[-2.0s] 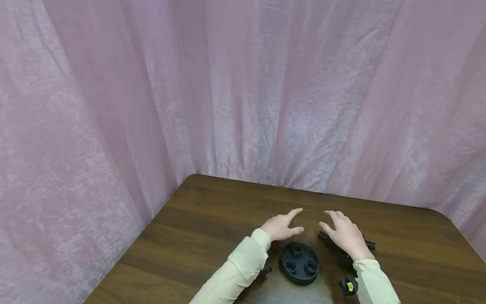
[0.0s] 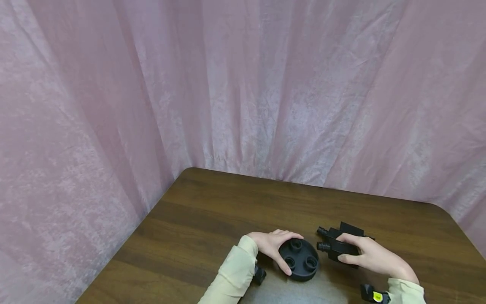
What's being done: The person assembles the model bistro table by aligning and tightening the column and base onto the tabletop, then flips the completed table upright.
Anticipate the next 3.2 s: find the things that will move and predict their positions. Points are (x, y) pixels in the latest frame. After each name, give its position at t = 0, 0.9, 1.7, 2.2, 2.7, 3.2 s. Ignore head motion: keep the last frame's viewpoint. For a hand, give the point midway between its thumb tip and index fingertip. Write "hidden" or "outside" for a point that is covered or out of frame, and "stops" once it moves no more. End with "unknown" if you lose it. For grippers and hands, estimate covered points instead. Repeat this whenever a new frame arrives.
black square leg with threaded tip: (339, 251) (324, 250) (312, 251) (311, 253) (313, 253) (313, 249)
right hand: (332, 250) (320, 247) (310, 243) (311, 246) (308, 241) (312, 240)

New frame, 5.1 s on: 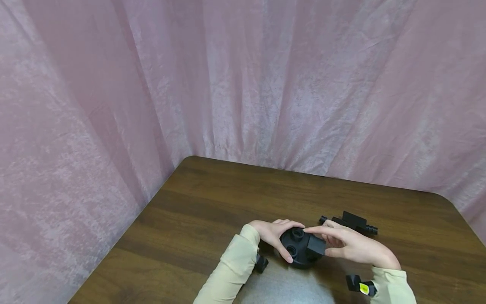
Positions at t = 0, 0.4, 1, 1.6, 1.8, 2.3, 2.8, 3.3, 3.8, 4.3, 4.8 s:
round black tabletop with three sockets: (301, 248) (300, 249) (301, 249) (300, 249) (300, 249) (300, 249) (300, 249) (299, 250) (298, 244) (292, 230) (290, 230)
black square leg with threaded tip: (315, 247) (311, 245) (314, 240) (316, 242) (317, 243) (319, 246) (320, 247) (319, 247) (318, 241) (310, 222) (310, 222)
black square leg with threaded tip: (330, 221) (330, 221) (330, 221) (330, 221) (330, 221) (330, 221) (330, 221) (330, 221) (337, 226) (338, 229) (339, 238)
left hand: (297, 241) (297, 241) (297, 241) (297, 242) (296, 242) (296, 241) (296, 242) (296, 243) (294, 238) (288, 225) (285, 224)
right hand: (311, 242) (308, 238) (314, 231) (315, 234) (318, 237) (321, 239) (317, 242) (317, 238) (334, 224) (331, 229) (332, 236)

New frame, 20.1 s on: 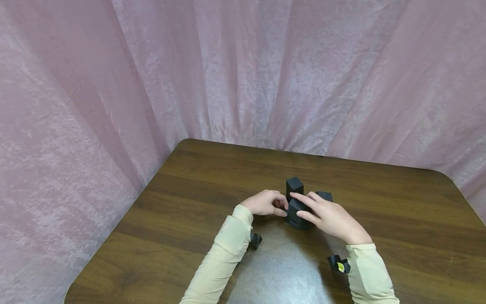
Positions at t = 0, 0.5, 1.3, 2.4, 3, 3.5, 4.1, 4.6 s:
right hand: (291, 204) (295, 199) (298, 201) (305, 205) (304, 207) (299, 209) (293, 213) (292, 213)

